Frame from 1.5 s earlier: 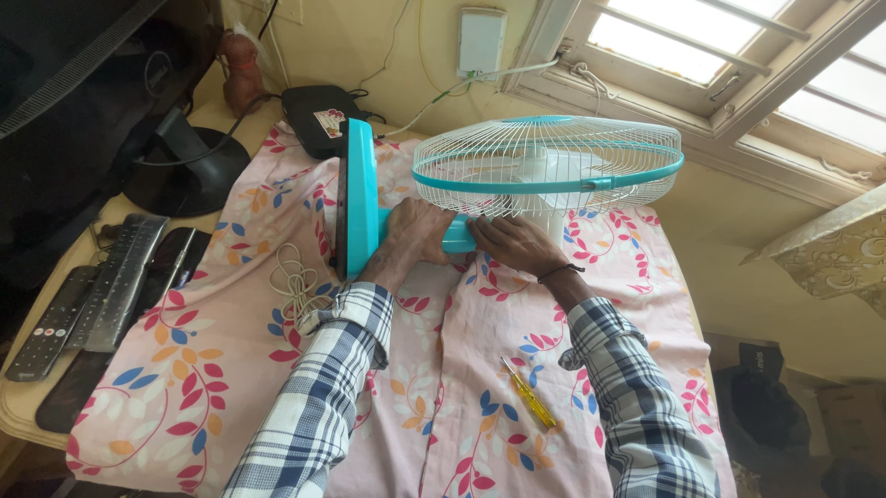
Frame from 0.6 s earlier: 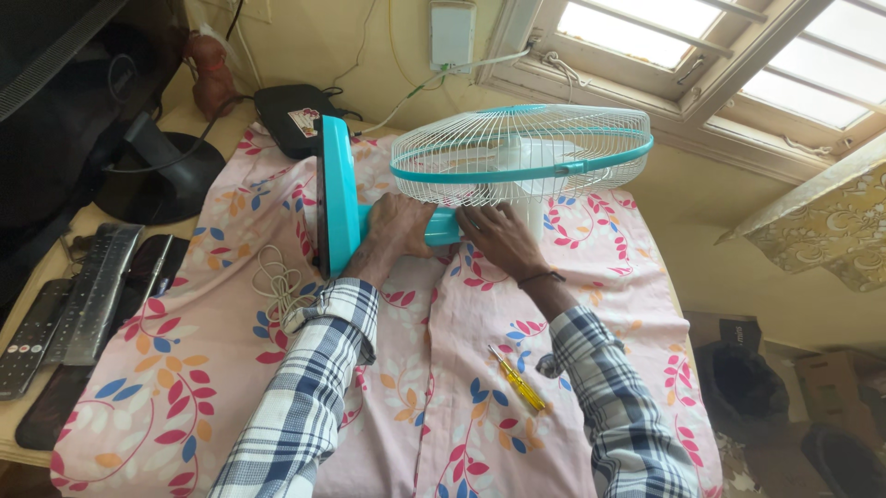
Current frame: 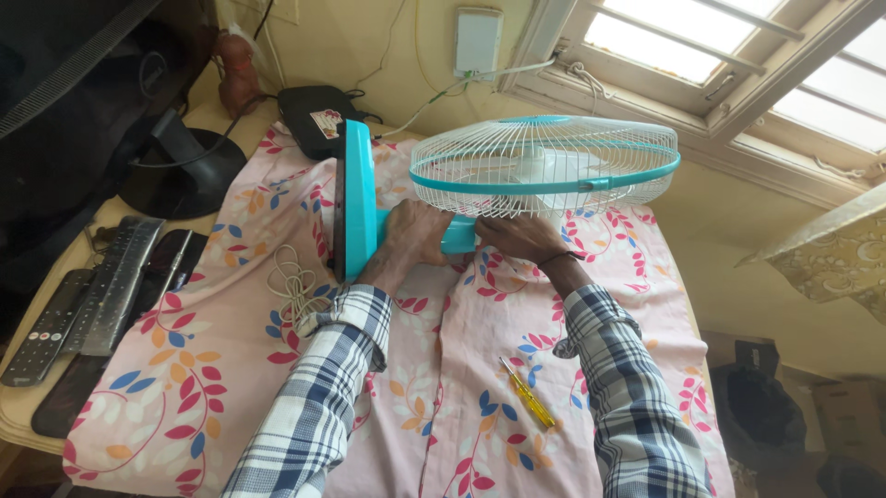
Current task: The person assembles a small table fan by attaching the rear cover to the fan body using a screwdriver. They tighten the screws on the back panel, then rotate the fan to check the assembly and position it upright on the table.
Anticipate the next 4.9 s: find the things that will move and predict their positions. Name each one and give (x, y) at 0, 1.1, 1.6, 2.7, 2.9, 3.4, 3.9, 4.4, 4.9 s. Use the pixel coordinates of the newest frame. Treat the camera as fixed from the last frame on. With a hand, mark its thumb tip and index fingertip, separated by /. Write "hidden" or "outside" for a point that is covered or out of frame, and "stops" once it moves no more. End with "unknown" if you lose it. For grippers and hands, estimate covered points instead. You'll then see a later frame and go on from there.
yellow screwdriver: (530, 396) (530, 396) (530, 396) (538, 391) (536, 397) (520, 353) (516, 321) stops
left hand: (442, 255)/(444, 223) (444, 264)/(445, 221) (448, 267)/(445, 211) (428, 361)/(418, 313) (419, 394)/(407, 355) (413, 417)/(406, 392) (419, 416)/(414, 392) (448, 393)/(441, 362) (439, 421)/(426, 373)
right hand: (492, 237)/(485, 228) (538, 311)/(546, 288) (549, 379)/(550, 361) (530, 398)/(538, 385) (531, 413)/(539, 400) (513, 358)/(521, 344) (513, 325)/(520, 320) (517, 338)/(524, 326) (537, 417)/(534, 405)

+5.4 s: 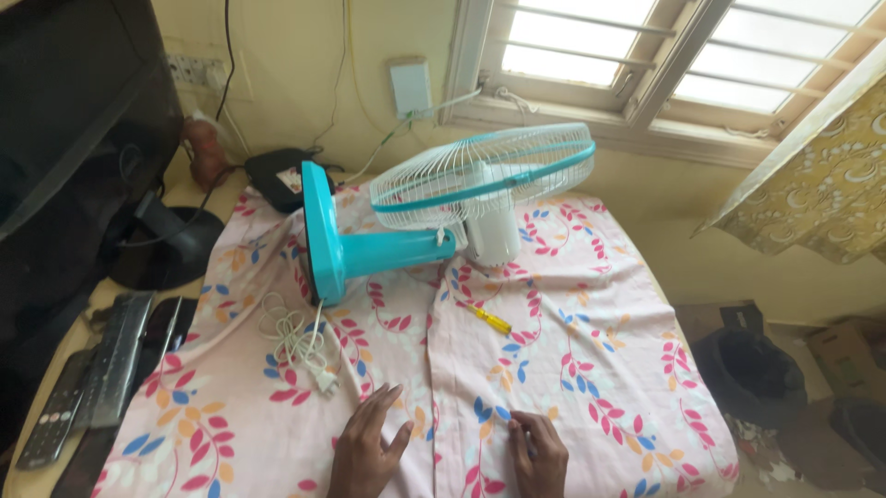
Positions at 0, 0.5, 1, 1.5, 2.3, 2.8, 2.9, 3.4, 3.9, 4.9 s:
teal and white table fan: (450, 208) (450, 208) (450, 208) (450, 208) (467, 214) (482, 228) (483, 225) (481, 204) (535, 137) (436, 161)
left hand: (407, 425)/(395, 388) (374, 403)/(368, 377) (393, 375)/(385, 307) (375, 291)/(376, 196) (361, 243)/(344, 193) (355, 222)/(344, 203) (355, 224)/(341, 196) (338, 233)/(312, 205) (395, 235)/(368, 222) (362, 273)/(370, 287)
right hand: (514, 422)/(516, 414) (513, 429)/(515, 388) (522, 404)/(527, 327) (603, 283)/(616, 190) (502, 251)/(510, 188) (623, 216)/(623, 215) (616, 216)/(601, 211) (613, 206)/(618, 196) (626, 142)/(706, 77) (512, 209)/(593, 117)

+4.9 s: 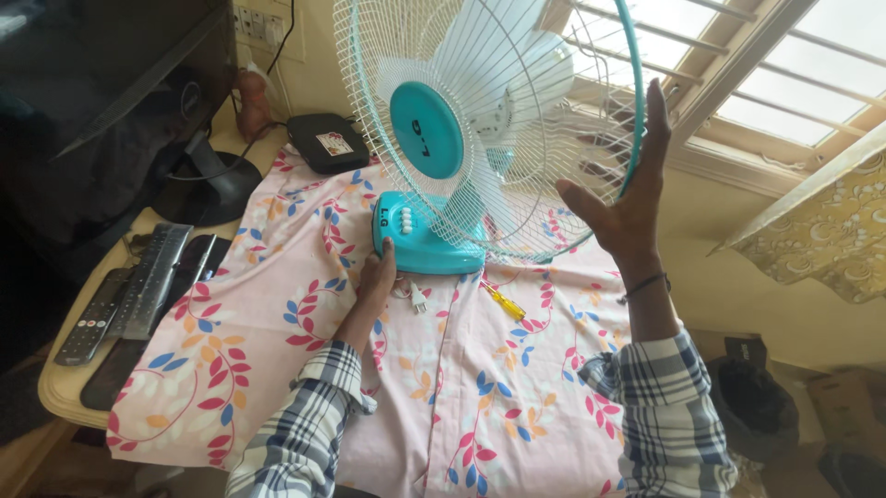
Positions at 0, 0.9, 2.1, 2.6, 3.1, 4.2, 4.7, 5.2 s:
teal and white table fan: (478, 138) (478, 149) (456, 143) (466, 152) (468, 150) (436, 144) stops
left hand: (388, 237)/(392, 254) (404, 258)/(384, 276) (425, 274)/(385, 259) (422, 271)/(388, 242) (435, 290)/(421, 258) (430, 285)/(414, 250) (423, 289)/(402, 248) (420, 319)/(414, 295)
right hand: (557, 183)/(655, 100) (571, 220)/(666, 137) (531, 198)/(628, 112) (536, 218)/(643, 156) (527, 259)/(633, 203) (515, 284)/(562, 248) (494, 294)/(538, 255) (500, 343)/(506, 314)

